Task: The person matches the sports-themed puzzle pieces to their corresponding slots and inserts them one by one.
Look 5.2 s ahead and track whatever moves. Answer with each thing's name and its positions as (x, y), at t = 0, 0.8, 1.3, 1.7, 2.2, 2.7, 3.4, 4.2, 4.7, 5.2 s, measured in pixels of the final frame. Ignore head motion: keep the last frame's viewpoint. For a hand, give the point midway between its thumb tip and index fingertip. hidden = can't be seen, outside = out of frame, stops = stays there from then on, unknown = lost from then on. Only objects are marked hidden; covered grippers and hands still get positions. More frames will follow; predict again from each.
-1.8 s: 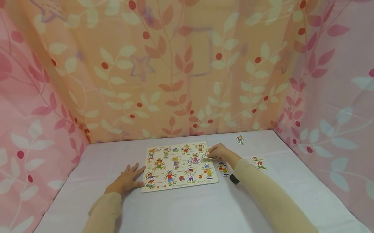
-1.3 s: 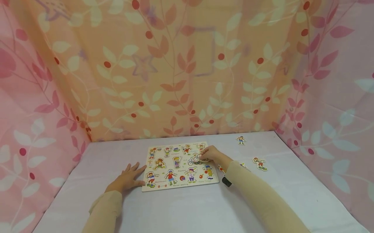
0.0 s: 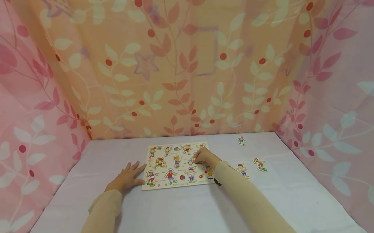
skateboarder puzzle piece: (259, 164) (259, 164) (259, 164) (259, 164) (259, 164) (261, 164) (261, 164) (254, 157) (246, 154) (235, 154)
right hand: (193, 162) (218, 143) (240, 147) (252, 154) (261, 160) (260, 163) (260, 164) (253, 157) (245, 155) (234, 154)

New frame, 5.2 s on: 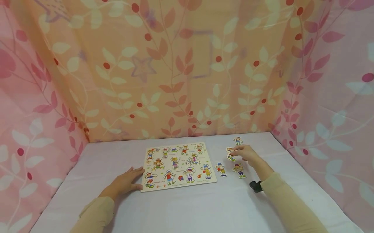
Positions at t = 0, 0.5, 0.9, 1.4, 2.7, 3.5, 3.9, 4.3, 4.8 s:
skateboarder puzzle piece: (231, 154) (221, 155) (213, 156) (206, 159) (190, 164) (177, 170) (170, 174) (163, 178) (158, 179)
right hand: (231, 154) (220, 155) (212, 156) (206, 158) (190, 163) (176, 169) (170, 172) (162, 175) (158, 177)

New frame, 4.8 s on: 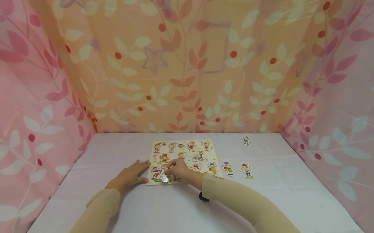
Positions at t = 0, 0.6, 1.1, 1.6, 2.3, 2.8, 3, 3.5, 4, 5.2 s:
skateboarder puzzle piece: (164, 174) (157, 175) stops
right hand: (164, 172) (157, 173) (156, 174) (155, 174) (181, 160) (207, 153) (216, 150) (234, 141) (246, 137) (247, 141)

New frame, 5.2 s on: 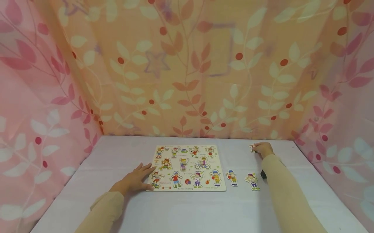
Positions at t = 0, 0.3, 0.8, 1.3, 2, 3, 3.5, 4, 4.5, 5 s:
roller skater puzzle piece: (253, 149) (255, 150) (256, 152) (254, 153) (249, 153) (233, 157) (226, 159) (218, 160) (210, 162) (204, 166)
right hand: (254, 148) (256, 150) (256, 152) (253, 153) (249, 152) (232, 156) (224, 158) (216, 159) (207, 161) (201, 165)

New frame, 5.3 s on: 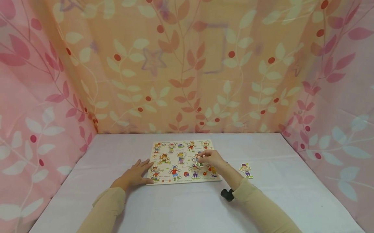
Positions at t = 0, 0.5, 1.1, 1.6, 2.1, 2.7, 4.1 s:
roller skater puzzle piece: (198, 161) (192, 165) (186, 171) (181, 174) (176, 173) stops
right hand: (196, 159) (190, 164) (183, 172) (178, 175) (173, 174) (178, 169) (240, 160)

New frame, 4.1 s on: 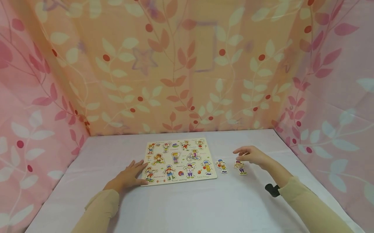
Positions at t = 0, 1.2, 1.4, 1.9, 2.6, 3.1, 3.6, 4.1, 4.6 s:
purple-capped child puzzle piece: (240, 168) (240, 168) (241, 167) (241, 164) (229, 164) (219, 166) (210, 167) (203, 169) (197, 169)
right hand: (234, 157) (239, 169) (240, 169) (241, 167) (228, 165) (216, 167) (208, 168) (201, 169) (195, 170)

